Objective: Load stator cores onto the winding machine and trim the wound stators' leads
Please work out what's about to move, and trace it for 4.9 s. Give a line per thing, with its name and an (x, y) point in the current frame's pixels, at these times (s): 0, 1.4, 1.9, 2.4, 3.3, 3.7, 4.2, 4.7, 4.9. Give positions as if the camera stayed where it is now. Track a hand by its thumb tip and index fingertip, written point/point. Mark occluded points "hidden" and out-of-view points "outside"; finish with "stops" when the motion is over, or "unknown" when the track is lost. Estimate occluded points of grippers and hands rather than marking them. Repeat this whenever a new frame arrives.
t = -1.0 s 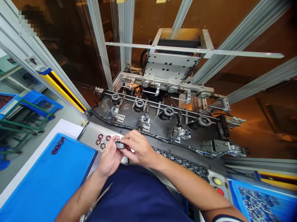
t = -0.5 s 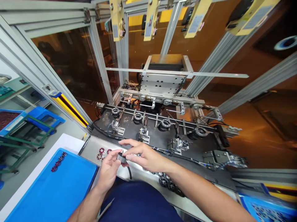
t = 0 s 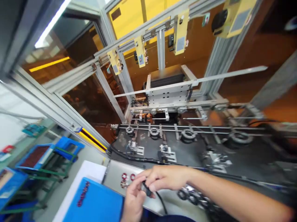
round metal stator core: (147, 188) (132, 130) (132, 130) (131, 130) (131, 128) stops
round metal stator core: hidden (165, 180) (165, 180) (165, 180) (163, 181) (173, 189) (168, 187) (155, 138) (155, 127)
right hand: (150, 190)/(157, 204) (133, 131)/(135, 133) (132, 132)/(130, 132) (138, 134)/(131, 131) (175, 167)/(162, 158) (175, 192)/(168, 183) (176, 188)/(170, 187) (158, 142)/(158, 146) (156, 128)/(156, 131)

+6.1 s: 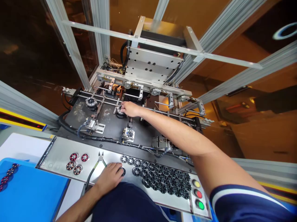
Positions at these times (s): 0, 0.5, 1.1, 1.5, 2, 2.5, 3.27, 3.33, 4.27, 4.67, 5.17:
round metal stator core: (122, 172) (120, 171) (100, 160) (111, 188) (123, 183) (138, 189) (155, 113) (154, 113) (152, 113) stops
left hand: (122, 175)/(123, 173) (119, 173)/(121, 171) (97, 165)/(98, 158) (108, 198)/(105, 177) (120, 185)/(122, 168) (134, 196)/(137, 176) (122, 116)/(125, 108) (122, 116)/(124, 108) (123, 116)/(125, 106) (124, 114)/(125, 105) (119, 175)/(124, 169)
right hand: (119, 112)/(120, 111) (126, 111)/(121, 108) (124, 115)/(118, 109) (115, 201)/(103, 193) (131, 196)/(128, 195) (149, 201)/(154, 212) (159, 112)/(157, 117) (158, 113)/(157, 117) unknown

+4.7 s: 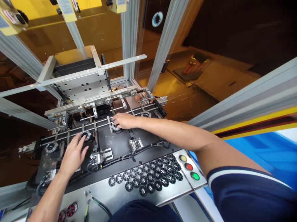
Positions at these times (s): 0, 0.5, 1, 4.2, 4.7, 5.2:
round metal stator core: (129, 186) (129, 186) (129, 188) (144, 114) (144, 114) (145, 116)
left hand: (88, 146)/(86, 136) (109, 215)/(111, 203) (131, 200)/(132, 189) unknown
right hand: (119, 126)/(117, 127) (126, 127)/(117, 129) (129, 129)/(114, 126) (145, 116)/(144, 113) (160, 123)/(145, 117) (186, 140)/(185, 124)

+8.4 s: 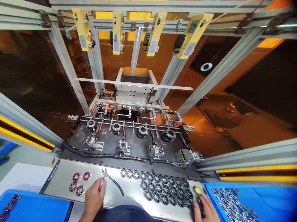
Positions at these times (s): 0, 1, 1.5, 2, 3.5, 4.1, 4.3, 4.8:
right hand: (192, 205)/(198, 195) (192, 194)/(196, 187) (193, 195)/(196, 187) (193, 198)/(196, 191) (193, 204)/(198, 195) stops

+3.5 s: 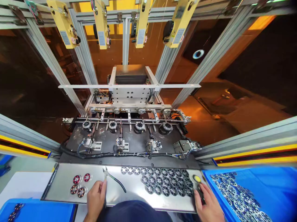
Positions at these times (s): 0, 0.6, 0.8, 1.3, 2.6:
left hand: (105, 183)/(104, 189) (106, 183)/(104, 190) (106, 183)/(104, 190) (106, 182)/(104, 189) (104, 183)/(103, 182)

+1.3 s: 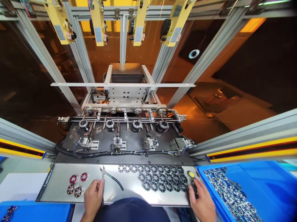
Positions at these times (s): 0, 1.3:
left hand: (103, 181)/(101, 188) (101, 182)/(101, 181)

